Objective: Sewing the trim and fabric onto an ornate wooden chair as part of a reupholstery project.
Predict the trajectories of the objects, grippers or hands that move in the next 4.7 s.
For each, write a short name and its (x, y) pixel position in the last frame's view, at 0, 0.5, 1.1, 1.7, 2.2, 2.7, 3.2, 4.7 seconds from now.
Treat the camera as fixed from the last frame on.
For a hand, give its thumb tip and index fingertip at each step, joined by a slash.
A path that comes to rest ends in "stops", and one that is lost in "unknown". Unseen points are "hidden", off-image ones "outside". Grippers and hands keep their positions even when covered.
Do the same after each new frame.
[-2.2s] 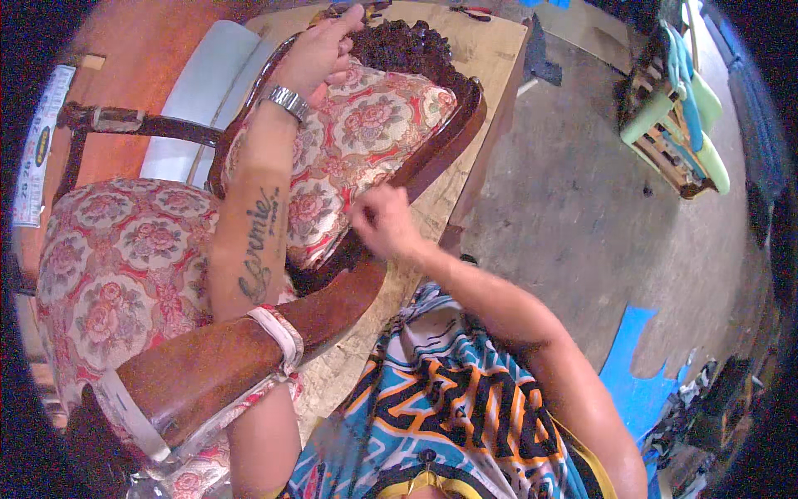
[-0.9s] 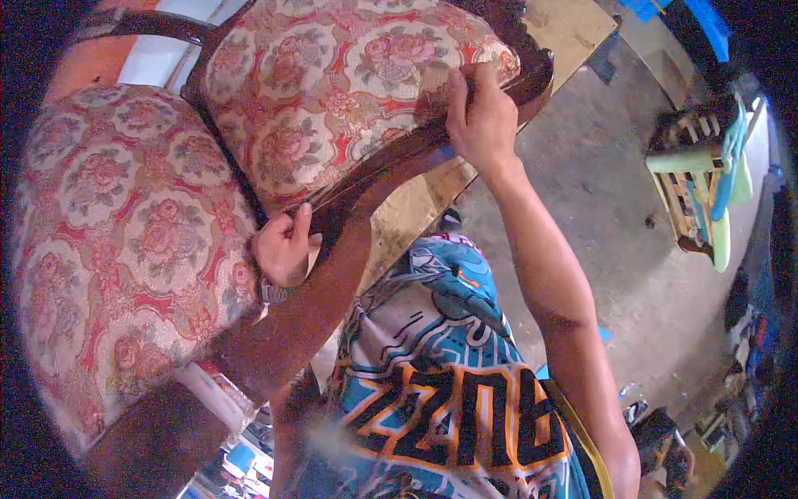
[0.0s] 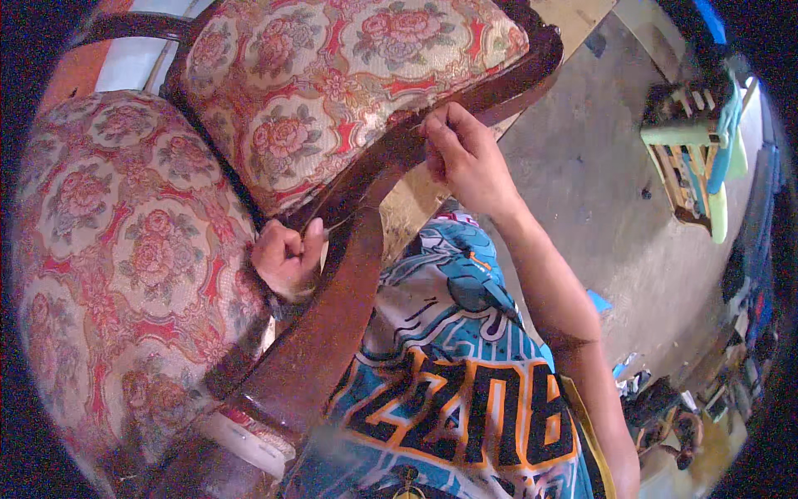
curved needle with tan thread: (423, 121) (392, 114) (395, 106) (407, 98) (401, 100) (396, 102) (404, 99) (377, 110)
left hand: (320, 220)/(293, 249) (287, 137)/(265, 178) (283, 132)/(267, 170) (285, 130)/(266, 171) (282, 129)/(264, 168) (280, 128)/(265, 164) (286, 134)/(267, 169) (281, 132)/(261, 170)
right hand: (428, 119)/(425, 135) (408, 121)/(424, 126) (418, 122)/(425, 116) (420, 111)/(426, 106) (419, 117)/(428, 119) (408, 102)/(415, 108) (412, 102)/(422, 109) (405, 123)/(407, 124)

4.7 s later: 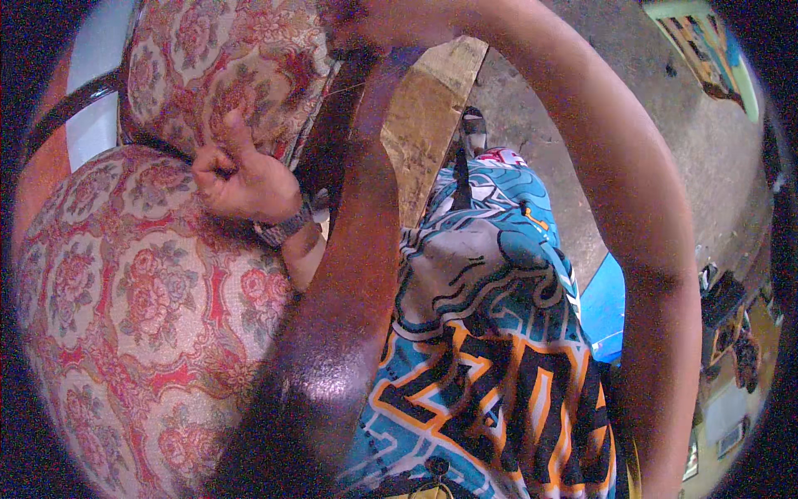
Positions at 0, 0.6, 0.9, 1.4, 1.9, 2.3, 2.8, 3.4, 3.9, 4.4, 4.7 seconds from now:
curved needle with tan thread: (329, 35) (333, 34) (332, 16) hidden hidden hidden hidden hidden hidden outside outside
left hand: (233, 109)/(232, 158) (369, 158)/(316, 182) outside unknown
right hand: (368, 34)/(374, 37) (356, 33)/(370, 29) (349, 28)/(358, 21) (378, 92)/(377, 76) (327, 72)/(337, 46) (337, 109)/(336, 92) (350, 96)/(355, 79) (329, 87)/(339, 79) unknown

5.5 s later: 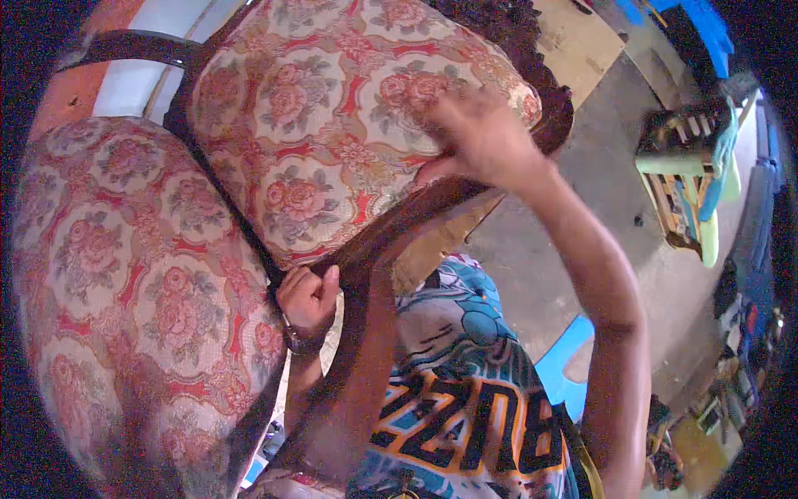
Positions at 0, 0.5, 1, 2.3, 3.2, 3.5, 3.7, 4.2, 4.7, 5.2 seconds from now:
curved needle with tan thread: (434, 125) (424, 231) (383, 38) (256, 252) (274, 303) (314, 227) (372, 213) hidden hidden hidden
left hand: (334, 267)/(317, 293) (333, 272)/(320, 294) (316, 285)/(307, 298) (357, 298)/(351, 293) (334, 248)/(359, 244) (364, 231)/(351, 248) (393, 169)/(361, 188) (517, 163)/(472, 163) (392, 265)/(383, 259) (358, 262)/(369, 249)
right hand: (425, 170)/(430, 110) (418, 242)/(426, 256) (395, 53)/(408, 79) (253, 252)/(261, 251) (270, 305)/(271, 290) (325, 213)/(305, 230) (406, 181)/(375, 165) (281, 240)/(275, 245) (313, 262)/(324, 280) (320, 262)/(320, 271)

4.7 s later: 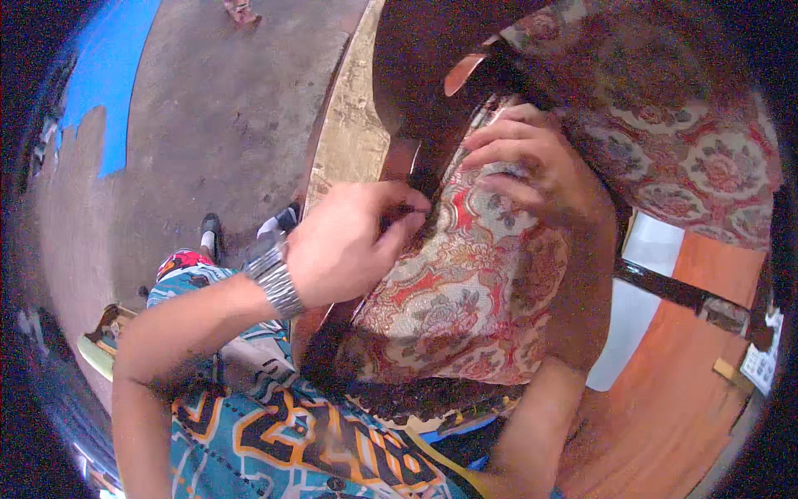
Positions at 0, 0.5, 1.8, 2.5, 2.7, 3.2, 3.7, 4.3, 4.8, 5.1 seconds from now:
left hand: (410, 221)/(413, 207) (439, 197)/(425, 199) (444, 193)/(426, 180) (441, 184)/(431, 167) (418, 223)/(441, 186) (323, 194)/(346, 149) (448, 101)/(485, 110) (415, 240)/(439, 283) (414, 243)/(436, 253) (421, 246)/(448, 284)
right hand: (489, 187)/(473, 166) (472, 166)/(470, 157) (485, 129)/(478, 121) (479, 126)/(485, 116) (477, 131)/(484, 120) (472, 127)/(481, 123) (463, 134)/(463, 122) (479, 163)/(492, 147) (493, 152)/(511, 143) (519, 302)/(537, 307)

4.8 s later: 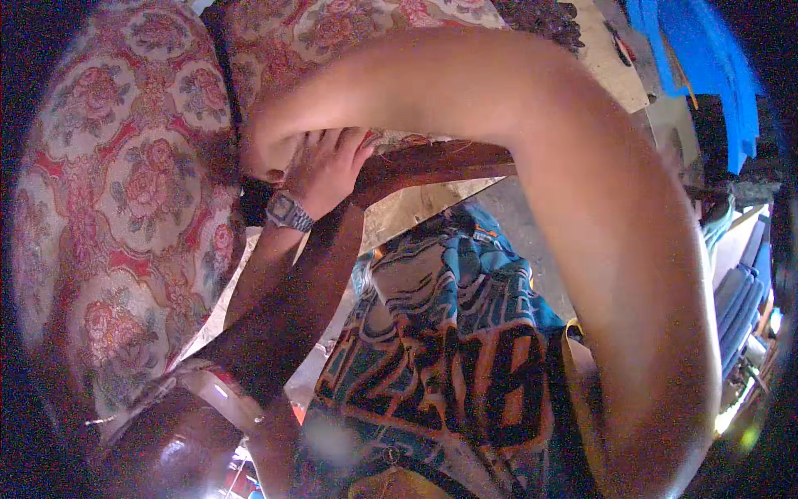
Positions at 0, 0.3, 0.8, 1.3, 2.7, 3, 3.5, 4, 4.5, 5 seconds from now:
curved needle with tan thread: hidden hidden (373, 80) (458, 47) outside (604, 185) (640, 424) (448, 189) (405, 141) (408, 139)
left hand: (367, 150)/(360, 125) (364, 146)/(368, 103) (359, 133)/(360, 89) (353, 145)/(330, 84) (360, 141)/(353, 91) (339, 177)/(371, 117) (358, 135)/(351, 82) (356, 149)/(349, 95) (354, 149)/(350, 103) (354, 150)/(347, 101)
right hand: (260, 176)/(242, 170) (311, 60)/(299, 33) (383, 115)/(366, 79) (474, 68)/(481, 46) outside (612, 183)/(579, 174) (653, 429)/(648, 427) (456, 205)/(454, 195) (420, 159)/(421, 146) (407, 154)/(411, 151)

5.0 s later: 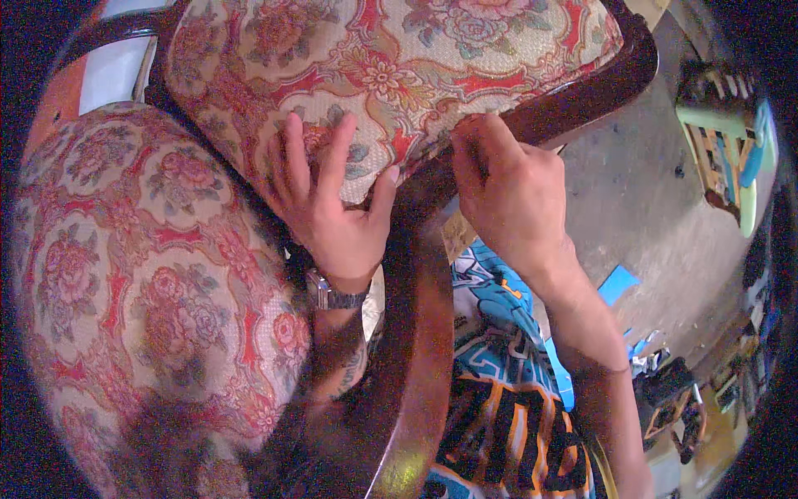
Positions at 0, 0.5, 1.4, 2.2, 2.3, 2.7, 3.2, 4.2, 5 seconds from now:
curved needle with tan thread: (456, 127) (459, 128) (462, 126) (451, 131) (452, 124) (450, 120) (457, 109) (448, 106) (437, 151)
right hand: (464, 148)/(468, 143) (462, 153)/(466, 148) (466, 147)/(471, 146) (456, 149)/(464, 147) (457, 145)/(465, 143) (451, 145)/(461, 140) (458, 144)/(463, 143) (459, 136)/(461, 135) (467, 162)/(450, 142)

